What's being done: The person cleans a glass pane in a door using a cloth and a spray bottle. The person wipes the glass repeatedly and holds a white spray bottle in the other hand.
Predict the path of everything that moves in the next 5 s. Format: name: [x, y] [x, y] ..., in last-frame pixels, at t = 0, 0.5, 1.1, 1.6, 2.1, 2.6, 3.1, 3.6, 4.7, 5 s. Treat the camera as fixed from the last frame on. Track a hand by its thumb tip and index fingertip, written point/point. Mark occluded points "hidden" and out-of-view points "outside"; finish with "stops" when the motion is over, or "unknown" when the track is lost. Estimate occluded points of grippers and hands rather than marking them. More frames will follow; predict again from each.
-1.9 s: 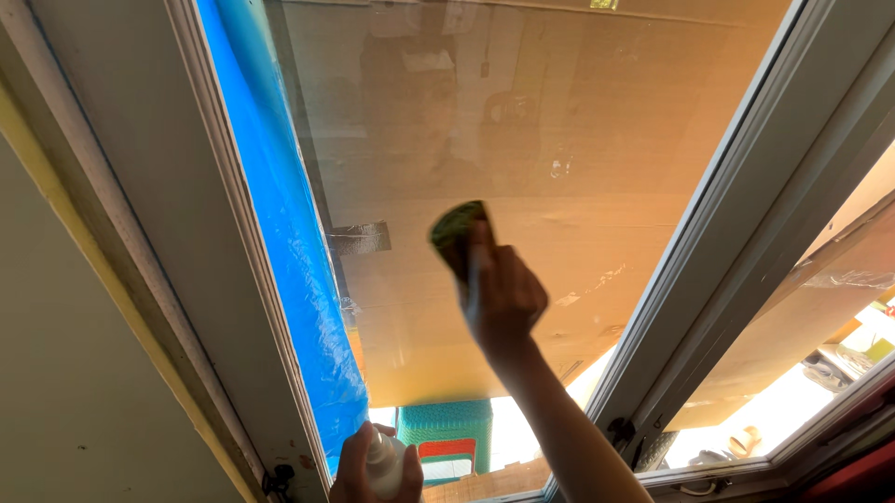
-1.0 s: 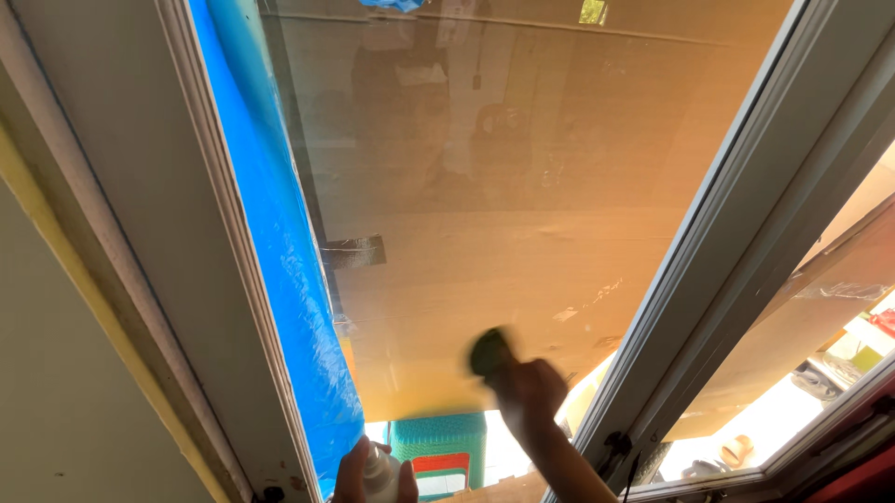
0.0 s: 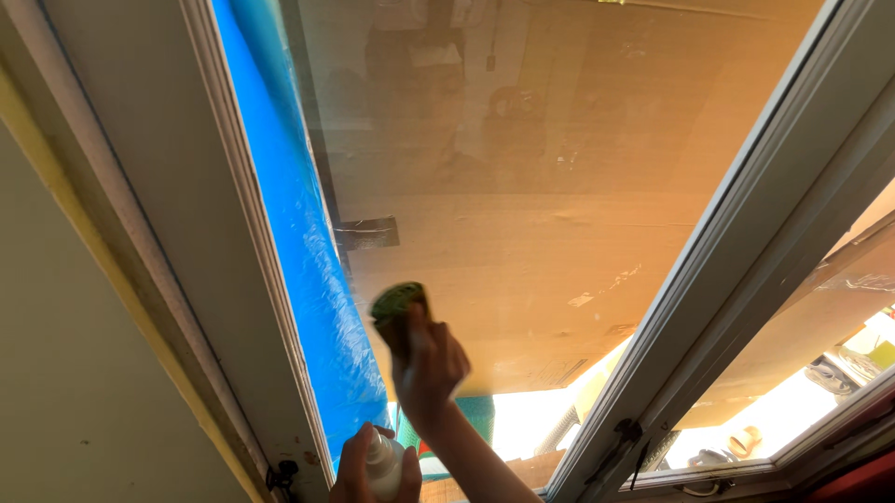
folded olive-green cloth: [401, 317] [361, 258] [489, 127] [403, 239] [339, 320] [313, 273] [336, 405] [327, 335] [327, 383] [338, 419]
white spray bottle: [385, 467] [349, 476] [309, 487] [272, 486] outside outside [250, 488] outside outside outside
left hand: [409, 453]/[362, 424] [374, 459]/[329, 435] [342, 456]/[288, 448] [304, 450]/[235, 444] [280, 483]/[200, 475] [273, 488]/[199, 484] [276, 471]/[211, 475] [272, 485]/[207, 488] [289, 484]/[225, 476] [296, 481]/[231, 475]
right hand: [391, 323]/[421, 304] [380, 267]/[375, 239] [483, 120]/[520, 87] [419, 262]/[417, 226] [331, 324]/[303, 312] [302, 280]/[291, 254] [322, 417]/[300, 408] [331, 337]/[305, 327] [319, 384]/[304, 371] [332, 423]/[309, 414]

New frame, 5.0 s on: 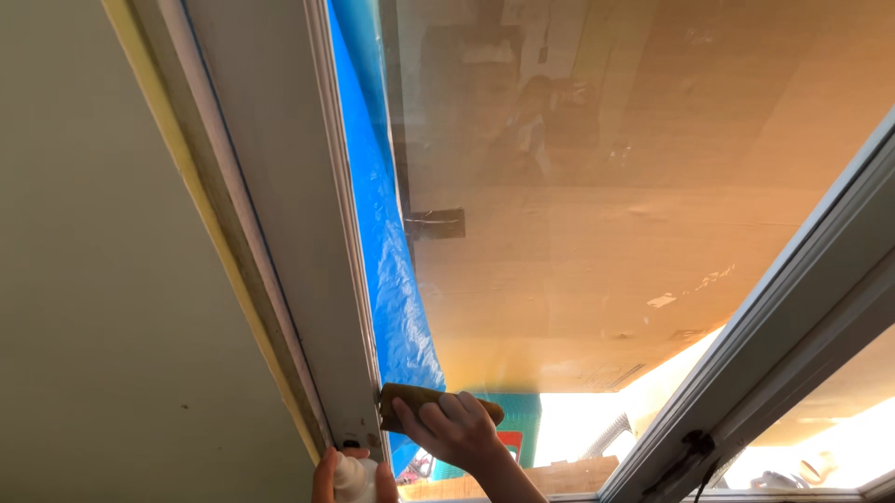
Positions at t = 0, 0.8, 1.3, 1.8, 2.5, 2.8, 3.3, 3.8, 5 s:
folded olive-green cloth: [425, 405] [420, 264] [412, 267] [440, 387] [437, 194] [440, 315] [533, 334] [476, 199] [583, 342]
white spray bottle: [357, 482] [361, 493] [371, 486] [373, 484] [372, 487] [384, 488] [378, 481] [388, 479] [409, 477]
left hand: [381, 462]/[325, 451] [385, 470]/[325, 451] [393, 466]/[341, 448] [396, 467]/[345, 451] [393, 469]/[338, 456] [400, 469]/[348, 453] [399, 465]/[348, 449] [411, 469]/[364, 452] [429, 464]/[388, 444]
right hand: [418, 408]/[399, 398] [399, 279]/[390, 255] [403, 268]/[382, 245] [417, 400]/[399, 385] [429, 203]/[418, 169] [419, 321]/[406, 302] [542, 341]/[537, 318] [468, 205]/[486, 172] [585, 341]/[602, 334]

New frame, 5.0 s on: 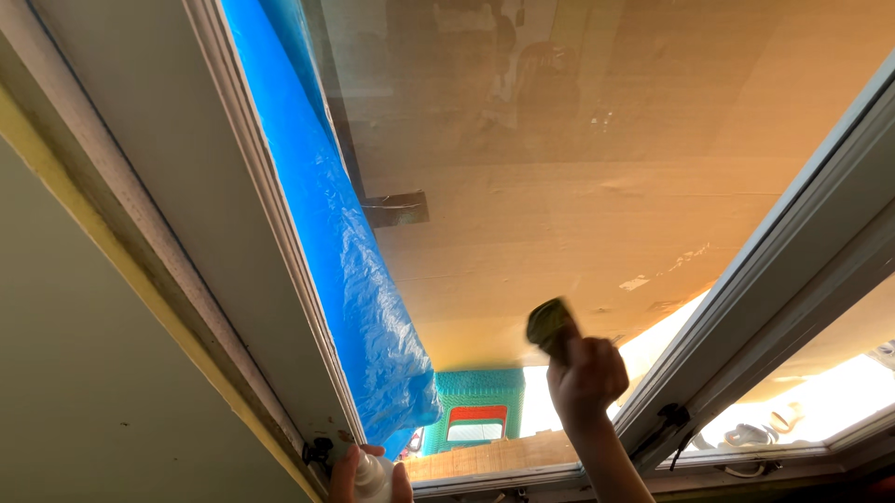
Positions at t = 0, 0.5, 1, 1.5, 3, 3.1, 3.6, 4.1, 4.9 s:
folded olive-green cloth: [554, 331] [428, 316] [393, 376] [492, 304] [380, 313] [384, 270] [668, 290] [564, 232] [416, 332]
white spray bottle: [372, 479] [379, 480] [360, 492] [369, 502] outside outside outside outside [405, 489]
left hand: [395, 464]/[348, 446] [401, 465]/[358, 445] [388, 473]/[342, 454] [398, 479]/[349, 462] [379, 499]/[320, 485] [377, 502]/[318, 490] [383, 501]/[323, 489] [402, 493]/[349, 479] [429, 477]/[388, 458]
right hand: [557, 329]/[573, 322] [421, 318]/[458, 297] [380, 383]/[357, 371] [508, 297]/[499, 289] [360, 318]/[337, 302] [370, 272]/[356, 249] [639, 278]/[687, 264] [546, 229]/[608, 213] [379, 333]/[370, 321]

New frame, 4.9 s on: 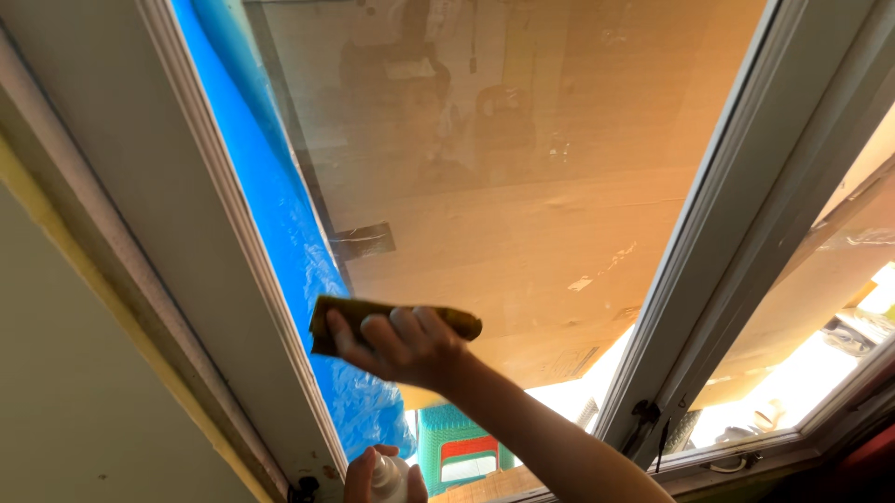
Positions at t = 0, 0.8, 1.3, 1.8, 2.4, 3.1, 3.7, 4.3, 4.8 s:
folded olive-green cloth: [380, 321] [437, 408] [530, 380] [624, 328] [565, 302] [459, 361] [498, 407] [405, 377] [423, 437]
white spray bottle: [390, 479] [403, 474] [390, 499] outside outside outside outside outside outside
left hand: [413, 467]/[371, 451] [427, 462]/[391, 444] [408, 477]/[372, 470] outside outside outside outside outside outside
right hand: [348, 328]/[338, 314] [410, 427]/[403, 410] [528, 381]/[524, 372] [628, 329]/[637, 313] [554, 300]/[580, 284] [455, 352]/[447, 339] [500, 415]/[470, 406] [407, 376]/[383, 360] [413, 449]/[385, 444]

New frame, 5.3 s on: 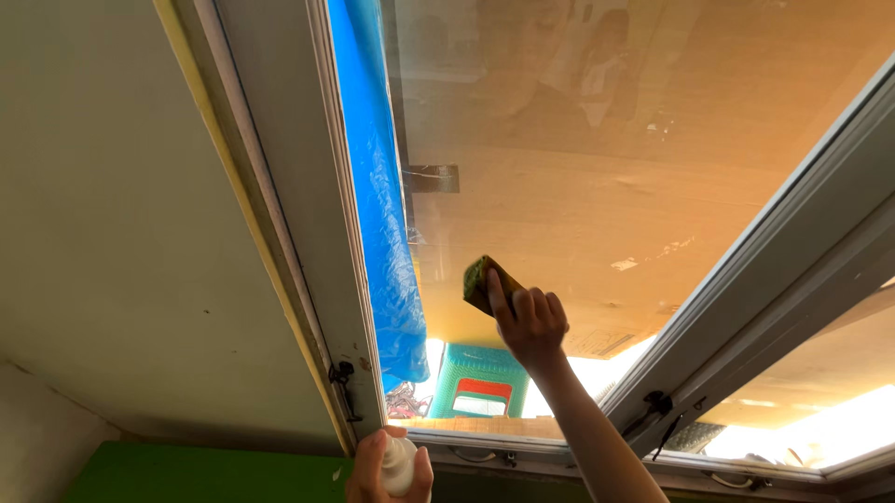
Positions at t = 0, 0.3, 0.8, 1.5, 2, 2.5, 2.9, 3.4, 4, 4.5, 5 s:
folded olive-green cloth: [494, 288] [445, 281] [401, 324] [401, 339] [438, 265] [406, 324] [432, 363] [492, 289] [496, 290] [455, 347] [461, 363]
white spray bottle: [397, 465] [390, 461] [377, 460] [372, 475] [386, 467] [380, 462] [385, 466] [401, 474] [405, 482] [402, 473] [393, 479]
left hand: [424, 448]/[377, 435] [415, 445]/[370, 433] [402, 447]/[359, 431] [394, 458]/[349, 443] [410, 458]/[366, 440] [407, 453]/[368, 436] [408, 454]/[372, 436] [420, 460]/[388, 437] [425, 461]/[396, 437] [422, 452]/[394, 426] [417, 451]/[390, 424]
right hand: [498, 290]/[491, 274] [445, 279]/[437, 260] [390, 326]/[375, 309] [452, 296]/[430, 284] [440, 263]/[428, 244] [397, 328]/[376, 313] [419, 368]/[398, 359] [497, 287]/[486, 274] [495, 289]/[485, 272] [446, 346]/[428, 330] [459, 365]/[439, 351]

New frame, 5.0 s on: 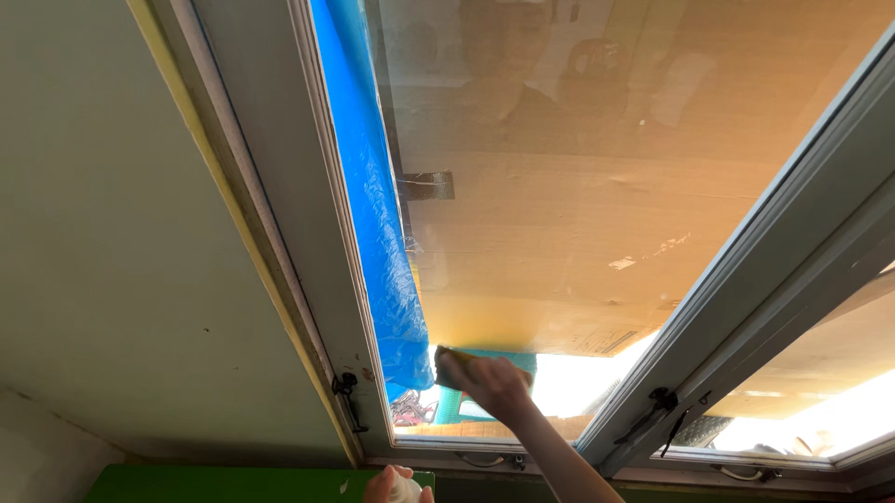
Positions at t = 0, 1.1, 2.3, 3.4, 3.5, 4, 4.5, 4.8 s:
folded olive-green cloth: [467, 369] [470, 322] [612, 324] [606, 292] [606, 290] [563, 341] [530, 371] [527, 363]
white spray bottle: [404, 490] [447, 470] [486, 452] [479, 445] [481, 446] [476, 460] stops
left hand: [427, 460]/[399, 434] [462, 438]/[438, 412] [500, 438]/[482, 425] [493, 430]/[472, 426] [494, 432]/[475, 424] [489, 447]/[468, 434] [490, 452]/[468, 434] [493, 455]/[473, 438]
right hand: [466, 370]/[445, 358] [457, 319]/[435, 306] [610, 328]/[617, 316] [615, 282]/[623, 290] [600, 285]/[609, 295] [558, 342]/[574, 346] [534, 372]/[536, 369] [531, 367]/[530, 360]

